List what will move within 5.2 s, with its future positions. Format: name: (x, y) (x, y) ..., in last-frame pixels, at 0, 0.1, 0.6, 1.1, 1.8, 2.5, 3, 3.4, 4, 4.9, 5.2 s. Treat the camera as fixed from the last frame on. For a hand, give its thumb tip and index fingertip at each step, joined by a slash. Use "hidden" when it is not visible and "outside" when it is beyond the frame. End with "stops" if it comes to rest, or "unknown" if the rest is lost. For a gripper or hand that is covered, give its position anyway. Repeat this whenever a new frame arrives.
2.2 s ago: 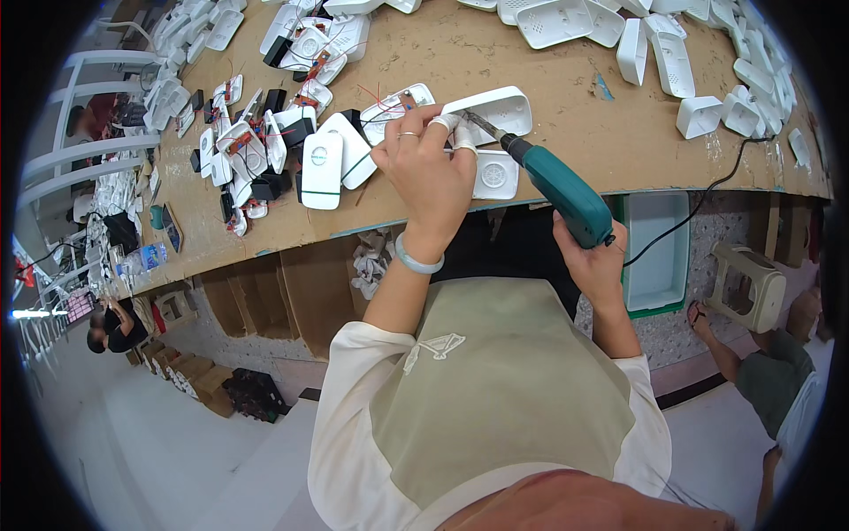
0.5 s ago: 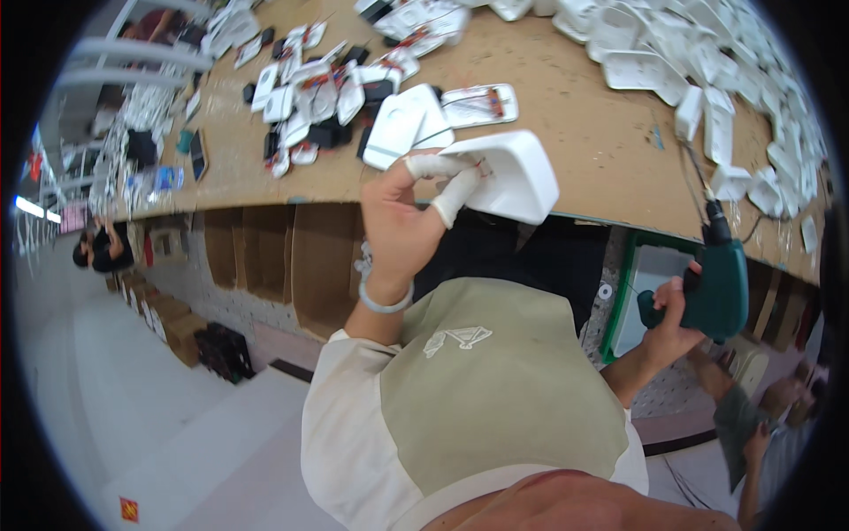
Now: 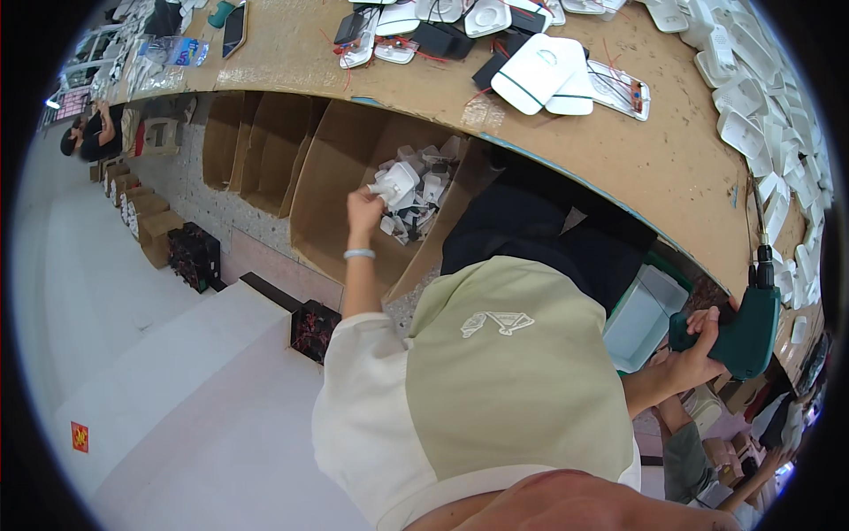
green soldering gun: (753, 325) (754, 321) (764, 327) (773, 320) (746, 322) (728, 314) (686, 288) (679, 268) (678, 262) (680, 260) (686, 281)
white plastic housing shell: hidden hidden hidden hidden (692, 158) (690, 162) (690, 162) (681, 149) stops
white wired cover plate: (617, 89) (617, 89) (617, 89) (617, 89) (617, 89) (622, 85) (613, 118) (605, 144) stops
left hand: (387, 193)/(388, 190) (389, 206)/(391, 205) (437, 219)/(431, 218) (480, 172)/(475, 151) (655, 136)/(667, 119) (635, 83)/(631, 65) (660, 172)/(671, 165) (653, 164)/(658, 157) stops
right hand: (713, 308)/(730, 297) (714, 307)/(734, 294) (721, 312)/(739, 300) (743, 297)/(751, 296) (720, 303)/(731, 297) (699, 298)/(718, 291) (663, 289)/(668, 287) (661, 278)/(678, 269) (663, 272)/(677, 263) (665, 272)/(680, 265) (666, 284)/(678, 281)

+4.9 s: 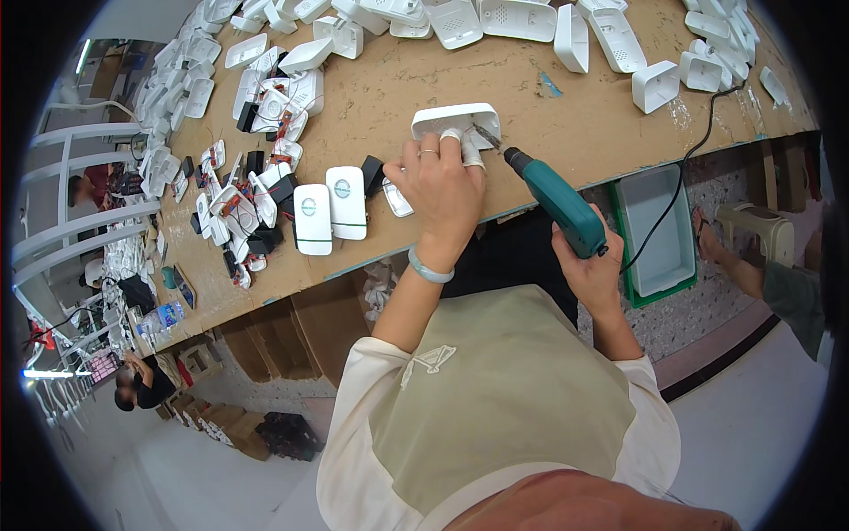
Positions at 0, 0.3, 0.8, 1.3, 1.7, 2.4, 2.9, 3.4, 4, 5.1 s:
green soldering gun: (561, 203) (584, 215) (592, 224) (593, 229) (593, 232) (591, 241) (563, 198) (558, 196) (556, 195) (602, 212)
left hand: (462, 161)/(455, 149) (461, 159)/(456, 147) (454, 155)/(449, 143) (445, 166)/(433, 152) (450, 172)/(448, 156) (461, 157)/(455, 146) (455, 146)/(452, 131) stops
right hand: (556, 229)/(563, 209) (565, 239)/(573, 225) (570, 243)/(578, 235) (568, 247)/(577, 240) (567, 251)/(576, 242) (567, 262)/(575, 254) (551, 224)/(558, 208) (548, 221)/(555, 203) (549, 221)/(555, 203) (572, 235)/(578, 228)

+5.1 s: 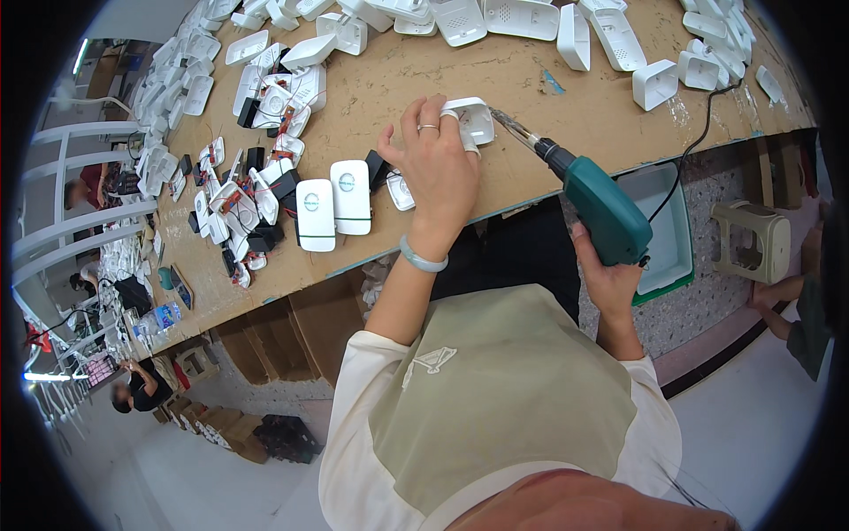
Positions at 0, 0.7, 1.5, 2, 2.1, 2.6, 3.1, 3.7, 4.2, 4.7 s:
green soldering gun: (604, 206) (605, 202) (651, 179) (636, 175) (652, 168) (657, 181) (665, 174) (640, 180) (644, 191) (637, 189)
white plastic housing shell: (460, 121) (434, 114) (333, 326) hidden hidden hidden hidden hidden hidden hidden
white wired cover plate: (401, 191) (366, 286) (349, 340) hidden hidden hidden hidden hidden hidden hidden
white plastic housing shell: (309, 50) (309, 50) (309, 50) (309, 50) (309, 50) (303, 47) (433, 140) stops
white wired cover plate with black box: (316, 215) (316, 215) (316, 215) (316, 215) (316, 215) (316, 215) (316, 215) (299, 214) (317, 183) (339, 188)
left hand: (456, 143)/(454, 123) (431, 137)/(432, 106) (336, 334)/(334, 314) (406, 310)/(406, 315) (400, 311)/(399, 313) (321, 67)/(326, 59) (433, 189)/(405, 167) (324, 221)/(279, 208) (308, 188)/(302, 163) (378, 232)/(367, 200)
right hand: (574, 229)/(580, 222) (581, 226)/(598, 207) (609, 206)/(623, 183) (586, 192)/(598, 162) (607, 193)/(621, 165) (613, 201)/(631, 176) (622, 194)/(638, 168) (600, 205)/(614, 176) (603, 213)/(619, 185) (593, 217)/(615, 184)

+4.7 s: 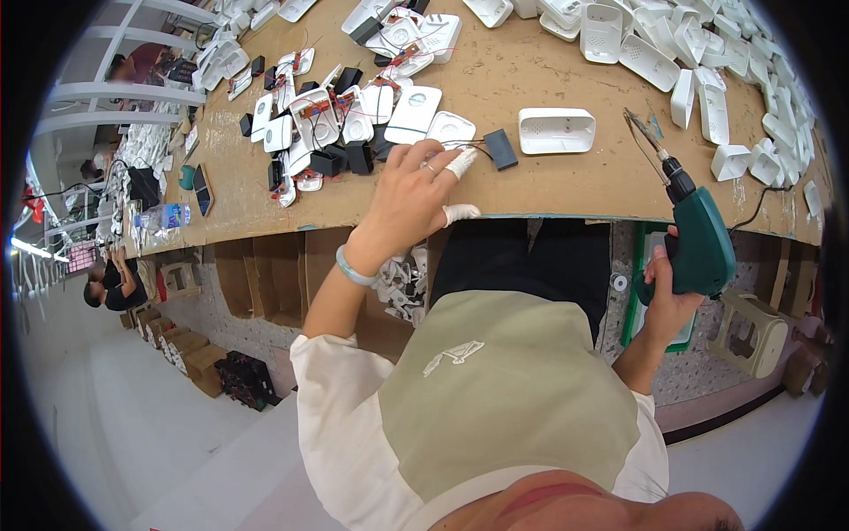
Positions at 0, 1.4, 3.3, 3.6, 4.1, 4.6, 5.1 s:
green soldering gun: (699, 236) (680, 259) (628, 216) (626, 216) (622, 212) (597, 200) (660, 243)
white wired cover plate with black box: (450, 134) (485, 185) (593, 171) stops
left hand: (465, 192)/(469, 157) (492, 246)/(516, 226) (542, 149)/(544, 138) (543, 147)/(545, 138) (541, 147)/(543, 137) (529, 148)/(533, 129) (533, 146)/(536, 128)
right hand: (659, 247)/(683, 226) (645, 268)/(660, 254) (617, 234)/(625, 225) (617, 234)/(625, 224) (617, 236)/(629, 222) (603, 237)/(620, 213) (640, 259)/(647, 253)

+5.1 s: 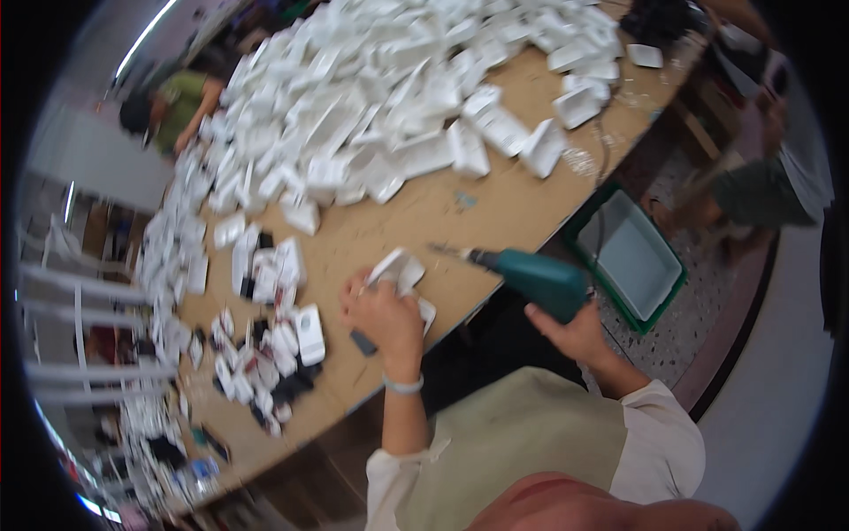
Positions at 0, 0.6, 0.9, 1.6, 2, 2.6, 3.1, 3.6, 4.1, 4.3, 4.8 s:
green soldering gun: (537, 280) (566, 278) (564, 274) (509, 278) (502, 277) (488, 277) (486, 278) (485, 277) (531, 269) (546, 267) (560, 261)
left hand: (398, 298)/(390, 285) (399, 303)/(391, 300) (397, 312)/(388, 313) (404, 288)/(392, 278) (403, 289)/(393, 280) (401, 289)/(393, 279) (402, 289)/(394, 280) (403, 289)/(393, 278) (403, 289)/(393, 279) (401, 288)/(392, 278) (396, 295)/(386, 288)
right hand: (528, 309)/(535, 296) (545, 311)/(547, 290) (544, 312)/(543, 283) (507, 304)/(507, 293) unknown

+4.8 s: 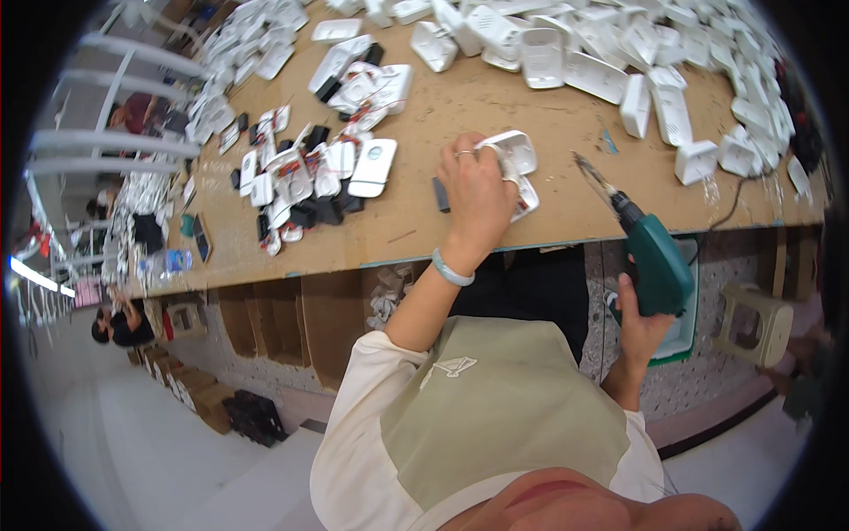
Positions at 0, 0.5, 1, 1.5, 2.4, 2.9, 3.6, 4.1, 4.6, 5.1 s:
green soldering gun: (655, 262) (653, 249) (645, 256) (669, 249) (686, 243) (635, 244) (600, 219) (591, 232) (587, 229) (580, 229)
white plastic housing shell: (504, 154) (328, 299) hidden hidden hidden hidden hidden hidden hidden hidden
white wired cover plate with black box: (523, 198) (351, 327) hidden hidden hidden hidden hidden hidden hidden hidden
white plastic housing shell: (394, 88) (394, 88) (394, 88) (411, 84) (498, 146) (498, 146) (507, 135) (507, 146) stops
white wired cover plate with black box: (358, 89) (358, 89) (358, 89) (367, 95) (384, 106) (426, 177) (478, 182) (513, 187) stops
left hand: (494, 176)/(488, 163) (327, 297)/(332, 284) (414, 317)/(410, 315) (420, 96)/(409, 76) (407, 98)/(399, 84) (433, 180)/(432, 168) (503, 156)/(499, 147) (499, 164)/(497, 155) stops
right hand: (623, 275)/(636, 262) (617, 271)/(636, 246) (612, 273)/(624, 254) (632, 263)/(651, 241) (646, 256)/(667, 235) (603, 258)/(612, 246) (584, 241)/(592, 232) (578, 254)/(587, 242) stops

